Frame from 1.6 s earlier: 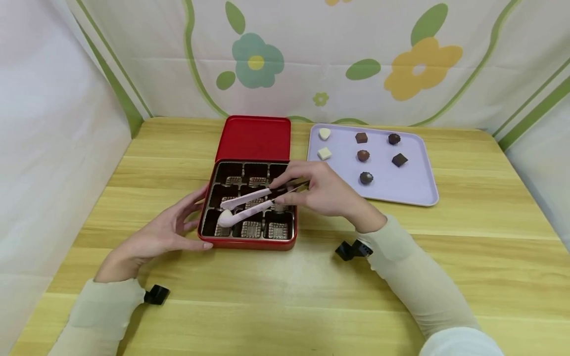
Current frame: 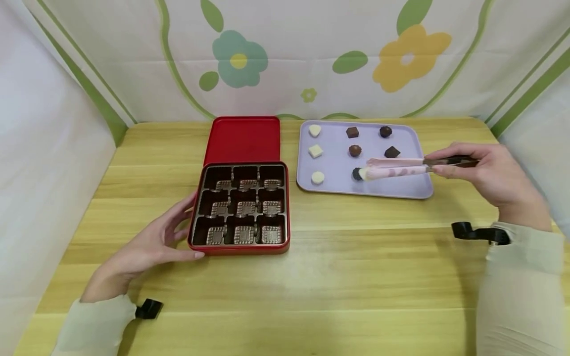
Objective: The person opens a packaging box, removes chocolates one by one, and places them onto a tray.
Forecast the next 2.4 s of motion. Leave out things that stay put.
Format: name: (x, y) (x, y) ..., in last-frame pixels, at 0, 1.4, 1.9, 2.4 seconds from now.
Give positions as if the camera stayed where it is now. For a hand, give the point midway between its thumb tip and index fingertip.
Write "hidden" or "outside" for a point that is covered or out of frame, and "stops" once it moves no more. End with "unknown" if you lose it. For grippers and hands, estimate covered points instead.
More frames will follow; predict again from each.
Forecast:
pink-tipped tongs: (419, 166) (448, 167) (411, 176) (376, 201)
white chocolate: (363, 173) (398, 172) stops
right hand: (435, 163) (462, 166) (427, 174) (389, 205)

